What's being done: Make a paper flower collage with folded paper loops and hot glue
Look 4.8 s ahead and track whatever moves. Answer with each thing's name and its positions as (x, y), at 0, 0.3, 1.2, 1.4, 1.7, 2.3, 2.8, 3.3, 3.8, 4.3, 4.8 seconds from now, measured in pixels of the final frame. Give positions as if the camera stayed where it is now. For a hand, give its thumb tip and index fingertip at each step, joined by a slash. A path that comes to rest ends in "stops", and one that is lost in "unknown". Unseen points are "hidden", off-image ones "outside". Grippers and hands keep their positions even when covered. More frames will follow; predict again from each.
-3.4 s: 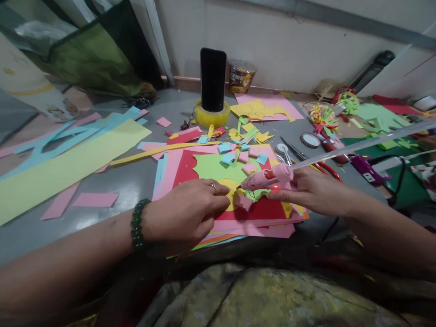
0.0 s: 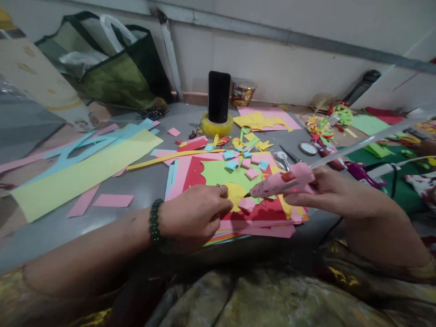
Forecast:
pink hot glue gun: hidden (380, 143) (331, 155) (332, 157) (328, 156) stops
folded pink paper loop: (251, 174) (251, 174) (251, 174) (251, 174) (251, 174) (260, 177) (246, 194) stops
left hand: (216, 215)/(223, 220) (217, 214)/(224, 219) (216, 214)/(224, 218) (216, 214)/(222, 219) (216, 213)/(222, 219) (217, 215)/(220, 221) (216, 215)/(222, 220) (217, 213)/(230, 211) (218, 214)/(225, 214) stops

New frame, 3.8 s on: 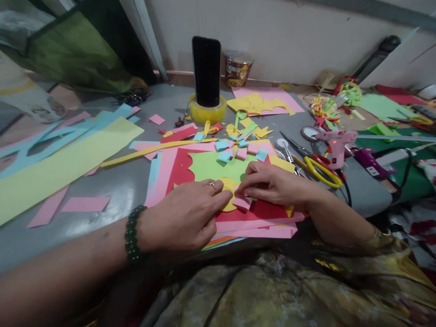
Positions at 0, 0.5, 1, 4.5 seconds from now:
folded pink paper loop: (240, 193) (239, 194) (239, 191) (243, 204)
left hand: (209, 215)/(218, 214) (207, 217)/(216, 217) (207, 217)/(216, 216) (220, 206)/(216, 212)

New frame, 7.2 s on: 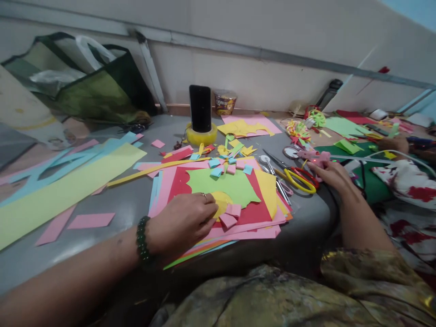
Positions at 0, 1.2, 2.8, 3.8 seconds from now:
folded pink paper loop: (240, 164) (242, 161) (355, 99) (232, 198)

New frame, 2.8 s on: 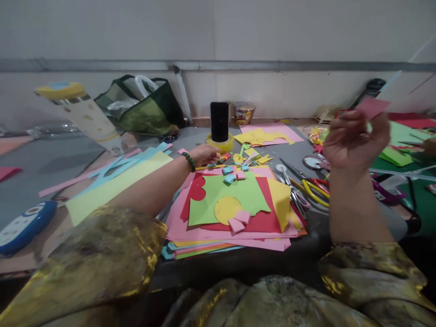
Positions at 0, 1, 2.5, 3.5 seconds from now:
folded pink paper loop: (371, 108) (240, 204) (236, 203) (240, 202)
right hand: (363, 112)/(339, 124) (243, 213)/(239, 210) (239, 205)/(240, 213) (238, 190)/(249, 198)

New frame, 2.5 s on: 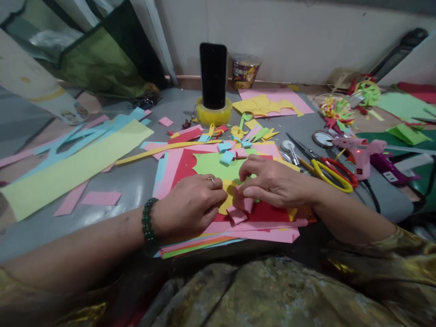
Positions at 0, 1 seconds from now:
right hand: (243, 195)/(241, 201) (240, 174)/(252, 183)

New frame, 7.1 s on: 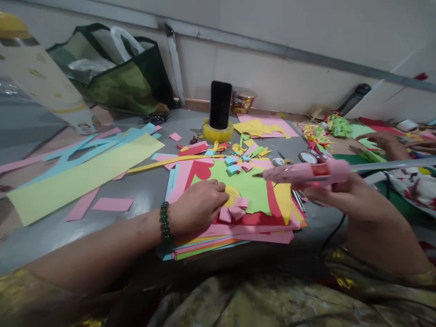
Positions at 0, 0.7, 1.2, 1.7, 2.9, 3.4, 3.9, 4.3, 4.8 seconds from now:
folded pink paper loop: (247, 166) (247, 166) (247, 166) (247, 166) (266, 137) (257, 142) (386, 97) (281, 157) (240, 194)
left hand: (219, 201)/(220, 210) (218, 199)/(221, 208) (219, 200)/(220, 209) (219, 201)/(220, 207) (219, 199)/(222, 205) (242, 175)/(239, 147) unknown

